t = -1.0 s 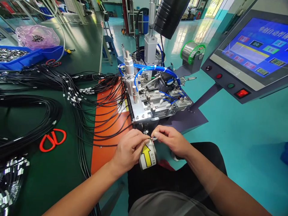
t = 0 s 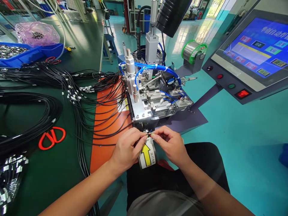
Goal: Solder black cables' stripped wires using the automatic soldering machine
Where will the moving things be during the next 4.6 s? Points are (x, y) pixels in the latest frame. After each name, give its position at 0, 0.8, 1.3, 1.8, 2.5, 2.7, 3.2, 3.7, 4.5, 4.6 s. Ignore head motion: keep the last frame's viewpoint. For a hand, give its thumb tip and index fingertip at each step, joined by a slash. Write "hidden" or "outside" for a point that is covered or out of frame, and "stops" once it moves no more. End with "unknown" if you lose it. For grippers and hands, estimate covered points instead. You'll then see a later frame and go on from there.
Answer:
left hand: (145, 138)/(148, 138) (146, 138)/(149, 137) (146, 138)/(148, 139) (145, 139)/(148, 137) (145, 138)/(148, 137) (145, 138)/(148, 138) (143, 136)/(146, 133) (136, 136)/(144, 132) stops
right hand: (153, 136)/(153, 137) (151, 135)/(151, 136) (149, 131)/(149, 134) (153, 130)/(152, 132) (153, 131)/(153, 135) (152, 130)/(153, 134) (152, 128)/(153, 134) stops

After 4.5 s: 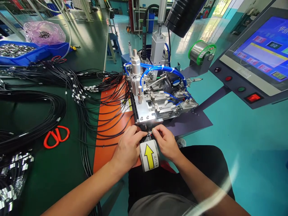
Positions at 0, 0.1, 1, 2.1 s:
right hand: (154, 130)/(153, 135) (154, 130)/(153, 135) (154, 134)/(153, 141) (156, 131)/(155, 135)

